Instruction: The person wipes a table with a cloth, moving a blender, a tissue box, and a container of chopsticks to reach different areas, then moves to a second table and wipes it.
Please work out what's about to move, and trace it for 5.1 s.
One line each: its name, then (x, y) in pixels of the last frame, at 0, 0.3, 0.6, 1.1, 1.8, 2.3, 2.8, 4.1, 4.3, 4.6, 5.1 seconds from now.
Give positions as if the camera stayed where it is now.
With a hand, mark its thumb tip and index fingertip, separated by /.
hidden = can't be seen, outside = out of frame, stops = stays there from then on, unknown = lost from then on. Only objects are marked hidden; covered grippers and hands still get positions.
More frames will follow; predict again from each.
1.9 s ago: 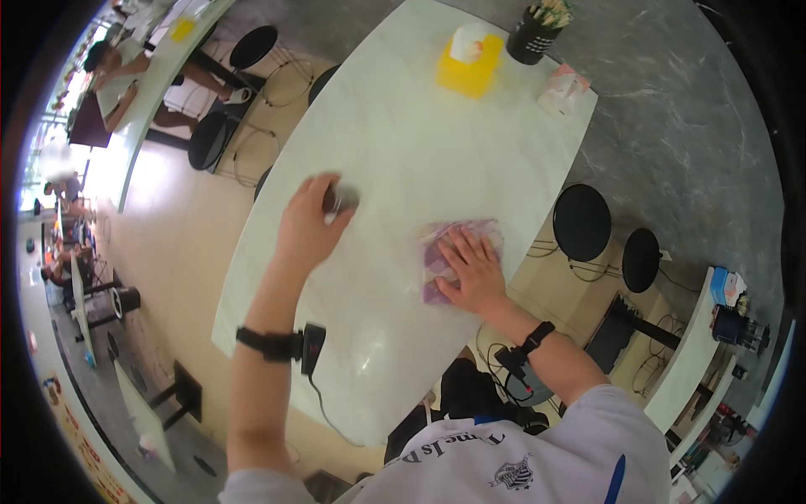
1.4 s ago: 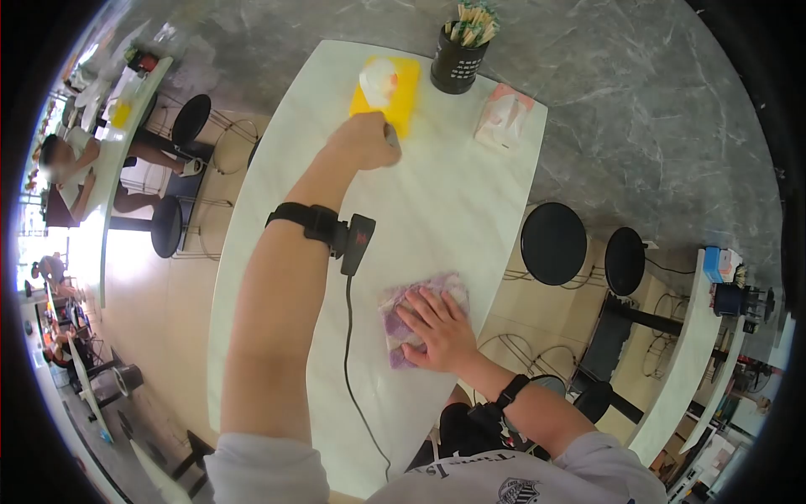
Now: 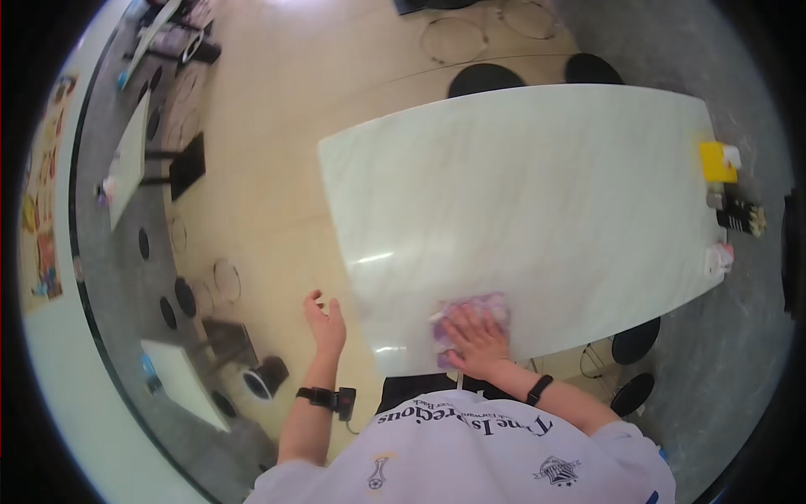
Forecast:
purple patterned cloth: (471, 330) (384, 256) (359, 181) (427, 355) (408, 149) (470, 354) (459, 141) (501, 122) (489, 104) (535, 250) (557, 287)
left hand: (335, 301)/(322, 291) (356, 323)/(365, 317) (330, 329)/(340, 328) (369, 253)/(368, 249) (362, 257)/(369, 259) (361, 252)/(368, 251) (359, 259)/(365, 262) (353, 259)/(360, 265) (352, 259)/(358, 264) (354, 256)/(357, 255) (354, 255)/(358, 257)
right hand: (453, 350)/(452, 316) (370, 280)/(357, 244) (343, 202)/(337, 165) (409, 367)/(415, 340) (388, 161)/(400, 125) (447, 362)/(461, 336) (435, 148)/(451, 112) (476, 127)/(493, 93) (467, 103)/(485, 75) (513, 260)/(532, 225) (535, 295)/(557, 262)

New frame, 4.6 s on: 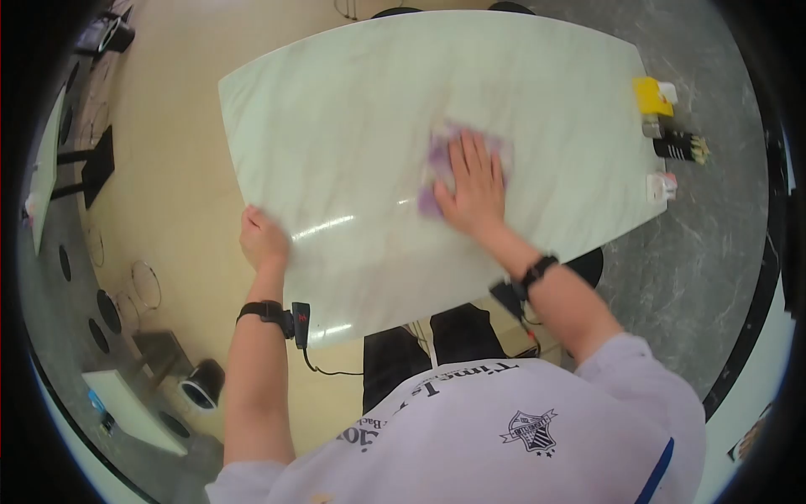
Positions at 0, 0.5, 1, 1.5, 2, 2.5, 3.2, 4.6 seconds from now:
purple patterned cloth: (463, 169) (496, 210) (451, 16) (533, 249) (514, 84) (520, 81) (550, 137) (583, 126)
left hand: (253, 207)/(257, 208) (253, 207)/(259, 212) (252, 213)/(262, 223) (250, 211)/(258, 217) (249, 213)/(257, 226) (247, 211)/(253, 218) (248, 209)/(253, 218) (426, 165)/(410, 104)
right hand: (439, 184)/(457, 142) (471, 223)/(491, 183) (426, 18)/outside (510, 259)/(528, 226) (491, 87)/(510, 59) (501, 88)/(517, 59) (531, 140)/(549, 110) (565, 127)/(577, 102)

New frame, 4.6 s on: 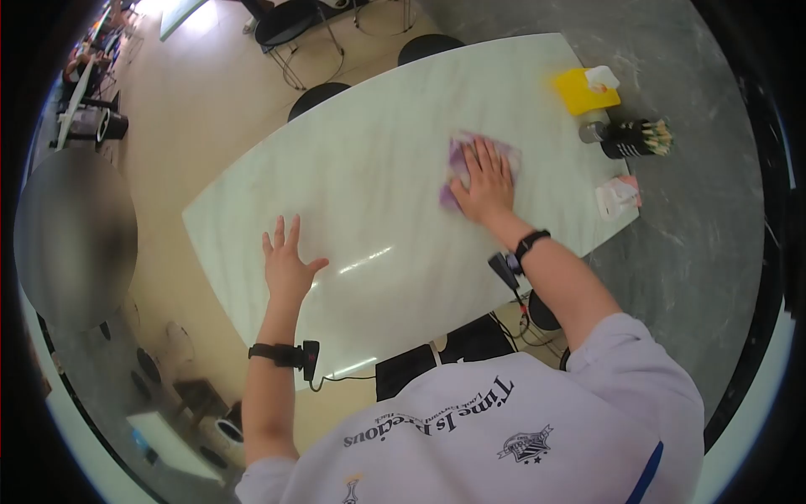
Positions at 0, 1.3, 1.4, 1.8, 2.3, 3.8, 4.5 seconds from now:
purple patterned cloth: (480, 170) (531, 199) (510, 145) (472, 56) (576, 229) (541, 173) (619, 217)
left hand: (318, 262)/(293, 219) (323, 265)/(299, 215) (322, 266)/(298, 216) (318, 267)/(295, 218) (320, 266)/(296, 216) (311, 267)/(293, 221) (606, 203)/(612, 201)
right hand: (457, 180)/(469, 145) (510, 207)/(526, 176) (489, 152)/(503, 121) (456, 57)/(470, 37) (560, 233)/(576, 205) (520, 173)/(539, 146) (610, 216)/(631, 205)

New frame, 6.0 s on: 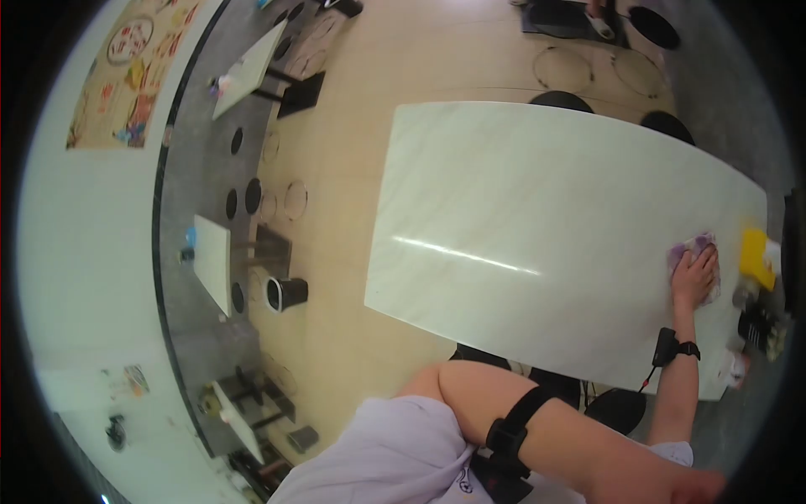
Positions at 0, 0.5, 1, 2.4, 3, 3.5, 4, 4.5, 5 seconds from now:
purple patterned cloth: (693, 265) (440, 119) (468, 121) (626, 157) (414, 156) (630, 190) (727, 234) (575, 200) (383, 270)
right hand: (686, 252)/(708, 243) (428, 121)/(435, 95) (454, 128)/(463, 101) (611, 148)/(639, 137) (395, 160)/(404, 131) (611, 183)/(633, 158) (724, 227)/(739, 219) (561, 196)/(589, 178) (371, 278)/(371, 251)

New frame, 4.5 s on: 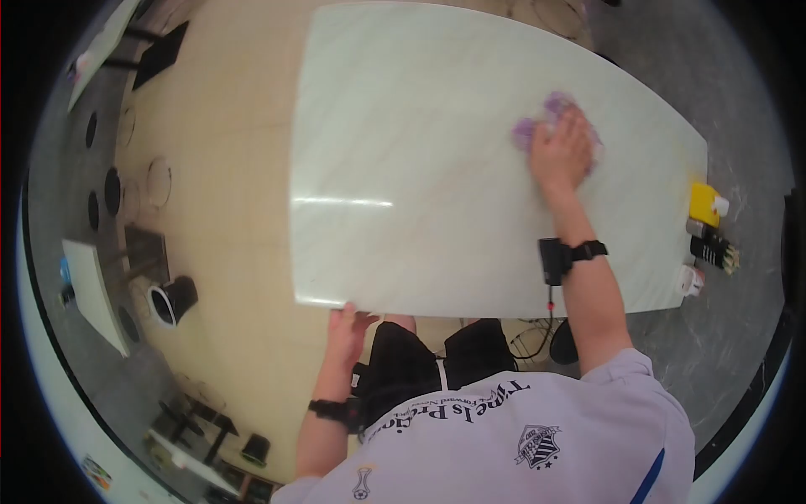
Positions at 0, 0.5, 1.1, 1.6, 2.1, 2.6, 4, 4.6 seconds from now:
purple patterned cloth: (557, 131) (306, 251) (619, 202) (661, 208) (322, 203) (561, 261) (670, 155) (623, 77)
left hand: (348, 304)/(350, 289) (365, 304)/(363, 291) (346, 303)/(344, 296) (351, 302)/(346, 301) (364, 306)/(361, 294) (342, 301)/(346, 294) (354, 304)/(350, 309) (359, 313)/(359, 320)
right hand: (542, 125)/(572, 108) (289, 266)/(281, 225) (604, 198)/(627, 175) (658, 196)/(675, 197) (302, 223)/(307, 174) (539, 268)/(565, 235) (663, 149)/(677, 140) (612, 61)/(614, 68)

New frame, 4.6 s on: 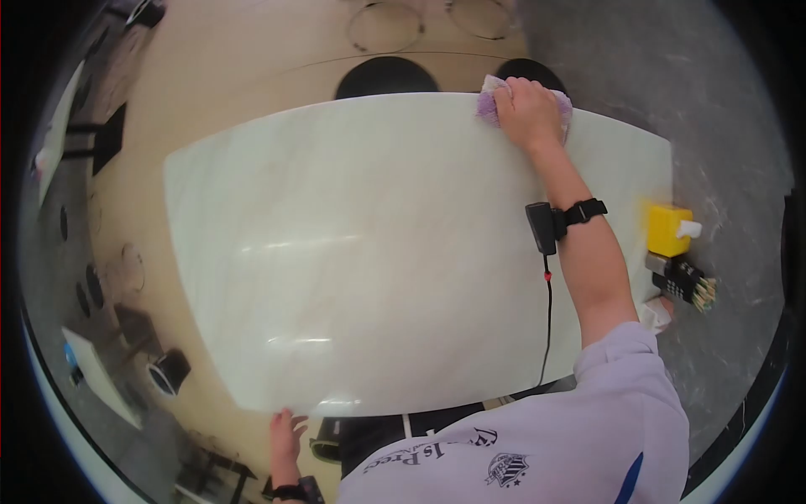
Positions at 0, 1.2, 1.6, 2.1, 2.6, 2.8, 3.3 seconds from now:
purple patterned cloth: (524, 105) (177, 208) (227, 358) (245, 386) (415, 397) (515, 389) (632, 341)
left hand: (284, 408)/(290, 409) (303, 412)/(301, 400) (268, 424)/(266, 415) (218, 418)/(216, 409) (245, 412)/(242, 404) (257, 423)/(254, 414) (286, 445)/(281, 434)
right hand: (502, 89)/(511, 93) (175, 222)/(176, 208) (228, 378)/(227, 366) (253, 403)/(230, 391) (403, 411)/(388, 401) (502, 406)/(493, 392) (625, 348)/(632, 334)

